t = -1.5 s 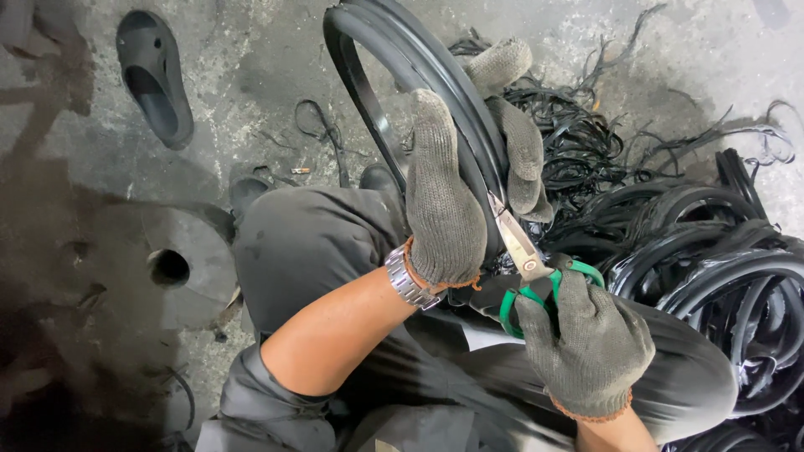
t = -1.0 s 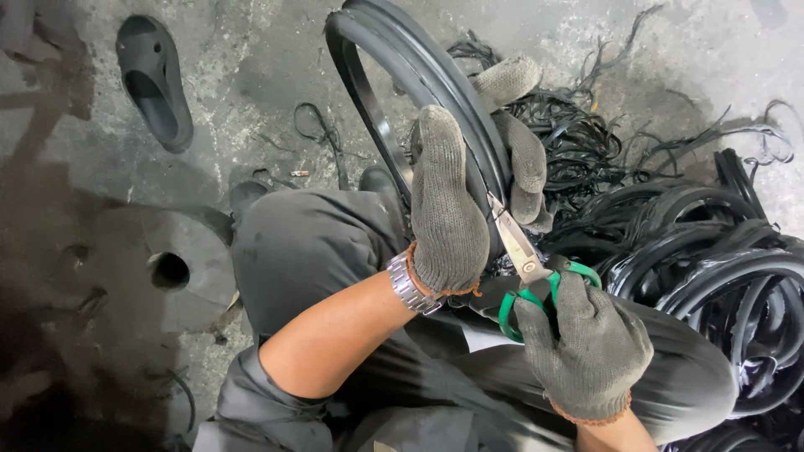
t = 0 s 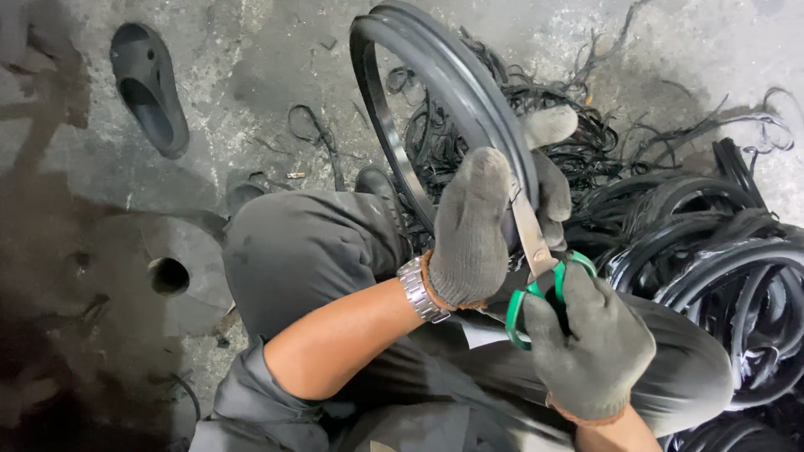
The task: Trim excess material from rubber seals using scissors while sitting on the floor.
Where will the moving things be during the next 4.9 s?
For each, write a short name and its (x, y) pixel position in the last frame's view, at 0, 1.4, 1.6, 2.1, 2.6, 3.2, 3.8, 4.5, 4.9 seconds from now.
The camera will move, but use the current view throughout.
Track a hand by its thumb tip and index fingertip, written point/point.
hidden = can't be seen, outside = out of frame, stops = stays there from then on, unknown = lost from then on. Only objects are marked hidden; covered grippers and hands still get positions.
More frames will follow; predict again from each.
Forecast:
black rubber ring seal: (465, 107) (427, 124) (403, 113) (394, 120) (388, 120) (389, 118) (396, 112) (402, 109) (411, 104)
green-handled scissors: (540, 257) (504, 275) (567, 234) (523, 272) (516, 265) (515, 262) (513, 261) (518, 261) (521, 261)
left hand: (473, 158)/(552, 139) (358, 95)/(437, 41) (325, 86)/(409, 24) (309, 81)/(384, 15) (302, 85)/(372, 21) (306, 87)/(375, 22) (328, 101)/(392, 32) (349, 101)/(437, 55) (366, 109)/(452, 59)
right hand: (526, 293)/(552, 276) (495, 291)/(493, 263) (561, 267)/(573, 228) (523, 300)/(556, 262) (508, 290)/(553, 251) (508, 286)/(551, 247) (506, 289)/(552, 249) (509, 290)/(554, 252) (515, 292)/(556, 258)

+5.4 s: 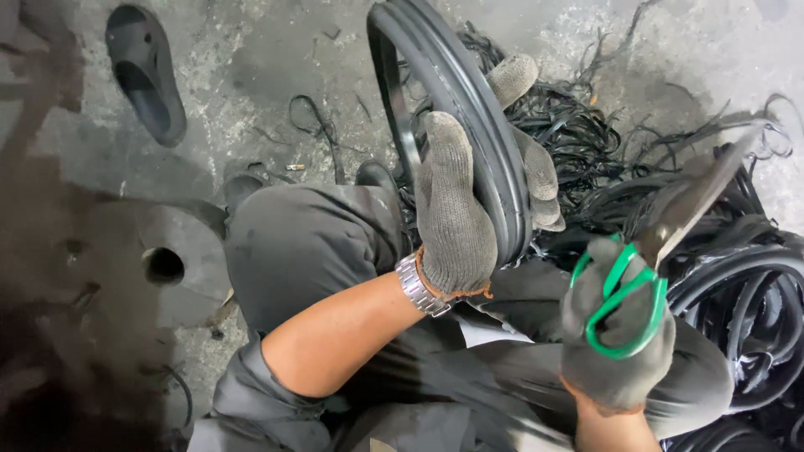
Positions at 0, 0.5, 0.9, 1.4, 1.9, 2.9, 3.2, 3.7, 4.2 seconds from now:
black rubber ring seal: (467, 107) (433, 97) (429, 96) (437, 98) (480, 114) (461, 101) (505, 107) (520, 174) (448, 133)
green-handled scissors: (651, 249) (525, 270) (522, 263) (525, 261) (584, 250) (540, 253) (617, 238) (595, 256) (549, 264)
left hand: (433, 122)/(516, 85) (390, 108)/(467, 53) (395, 110)/(471, 64) (415, 119)/(491, 74) (470, 151)/(521, 166) (451, 135)/(512, 96) (505, 179)/(550, 154) (432, 104)/(530, 85) (371, 95)/(486, 59)
right hand: (603, 292)/(588, 258) (519, 299)/(562, 262) (512, 293)/(557, 255) (516, 290)/(561, 255) (567, 285)/(581, 253) (529, 285)/(574, 250) (560, 270)/(605, 236) (535, 290)/(574, 260) (504, 293)/(550, 280)

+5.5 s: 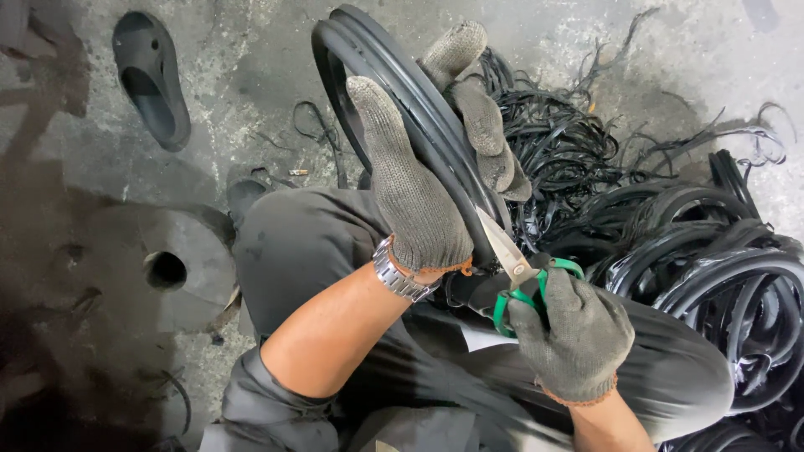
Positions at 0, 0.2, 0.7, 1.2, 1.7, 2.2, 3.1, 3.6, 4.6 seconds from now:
black rubber ring seal: (425, 119) (425, 118) (425, 113) (421, 108) (425, 108) (430, 103) (454, 116) (453, 109) (516, 143)
green-handled scissors: (519, 269) (544, 272) (525, 273) (522, 270) (522, 271) (526, 271) (525, 269) (525, 262) (601, 265)
left hand: (357, 95)/(474, 53) (358, 93)/(477, 62) (359, 91)/(483, 53) (362, 100)/(479, 54) (373, 108)/(491, 68) (388, 111)/(508, 79) (430, 139)/(529, 128) (430, 133)/(541, 110) (514, 215)/(598, 154)
right hand: (510, 298)/(544, 277) (536, 295)/(550, 273) (518, 303)/(548, 270) (511, 300)/(554, 266) (513, 298)/(556, 265) (516, 301)/(555, 272) (508, 299)/(554, 271) (513, 296)/(560, 259) (538, 291)/(581, 262)

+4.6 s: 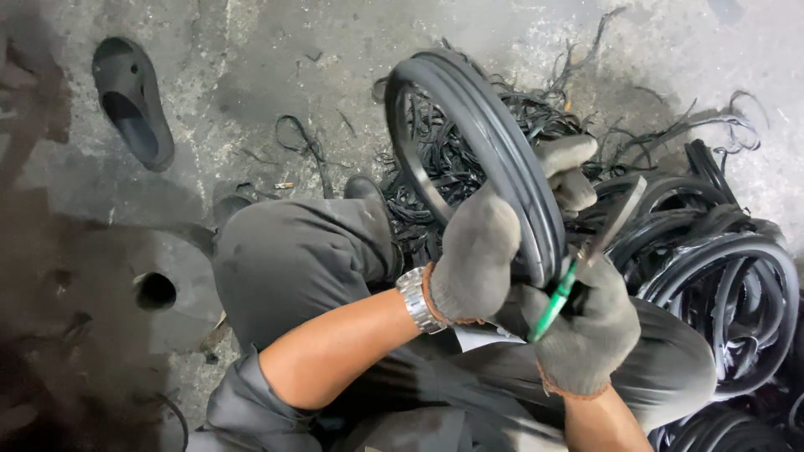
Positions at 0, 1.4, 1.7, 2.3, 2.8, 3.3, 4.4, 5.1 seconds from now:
black rubber ring seal: (492, 144) (392, 132) (390, 130) (392, 124) (405, 127) (403, 127) (399, 120) (400, 116)
green-handled scissors: (583, 260) (508, 276) (509, 271) (506, 269) (538, 279) (503, 269) (506, 258) (507, 262)
left hand: (489, 216)/(570, 152) (297, 85)/(416, 31) (299, 83)/(418, 30) (312, 88)/(428, 36) (330, 90)/(450, 51) (336, 92)/(458, 59) (333, 99)/(461, 65) (348, 108)/(470, 71)
right hand: (524, 288)/(564, 257) (502, 302)/(538, 268) (503, 297)/(544, 258) (500, 296)/(538, 259) (525, 308)/(545, 300) (496, 307)/(531, 259) (499, 289)/(537, 252) (502, 292)/(537, 252)

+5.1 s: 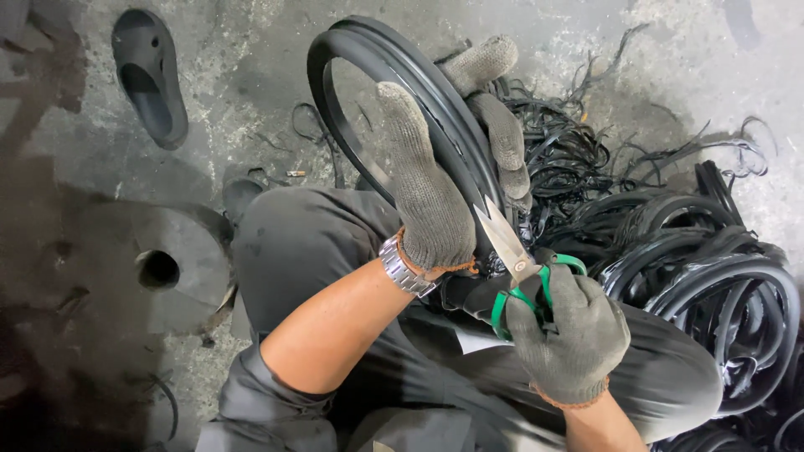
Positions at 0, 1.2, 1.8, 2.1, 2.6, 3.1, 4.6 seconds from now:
black rubber ring seal: (433, 110) (440, 101) (494, 142) (509, 181) (439, 127) (426, 122) (426, 116)
green-handled scissors: (520, 265) (528, 266) (588, 255) (600, 275) (533, 281) (516, 267) (513, 265)
left hand: (383, 99)/(508, 69) (432, 126)/(536, 96) (510, 196)/(593, 142) (415, 98)/(523, 94) (348, 91)/(484, 61) (331, 76)/(465, 39) (358, 93)/(490, 64)
right hand: (513, 295)/(552, 257) (516, 298)/(560, 262) (529, 278)/(573, 246) (532, 301)/(580, 270) (512, 309)/(554, 287) (509, 299)/(546, 259) (501, 293)/(545, 259)

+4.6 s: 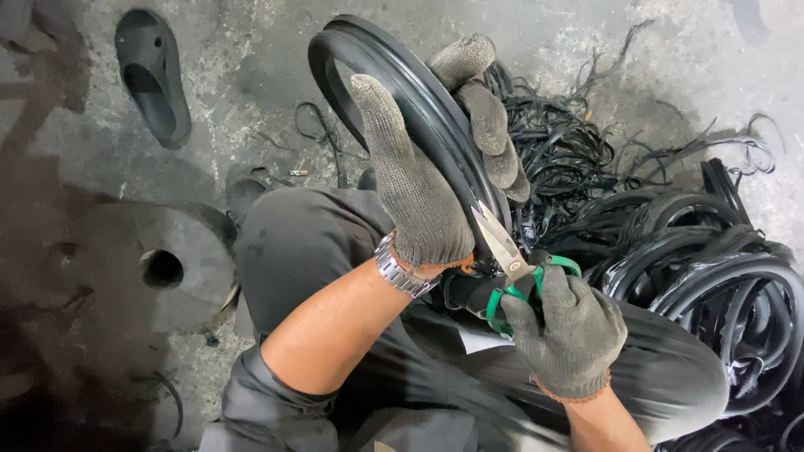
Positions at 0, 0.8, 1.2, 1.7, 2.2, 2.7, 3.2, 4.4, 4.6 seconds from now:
black rubber ring seal: (425, 119) (428, 114) (429, 110) (428, 107) (429, 102) (433, 97) (446, 103) (453, 105) (470, 108)
green-handled scissors: (515, 266) (520, 265) (517, 264) (526, 266) (522, 267) (523, 264) (532, 261) (529, 260) (568, 264)
left hand: (356, 97)/(488, 66) (366, 94)/(493, 70) (374, 103)/(496, 79) (379, 99)/(497, 81) (394, 104)/(505, 87) (406, 111)/(512, 97) (441, 135)/(541, 125) (438, 135)/(547, 122) (464, 158)/(569, 132)
right hand: (503, 294)/(546, 260) (512, 294)/(552, 258) (509, 296)/(550, 263) (518, 296)/(557, 261) (513, 297)/(549, 270) (511, 295)/(551, 267) (521, 292)/(558, 268) (518, 294)/(557, 264) (565, 294)/(566, 270)

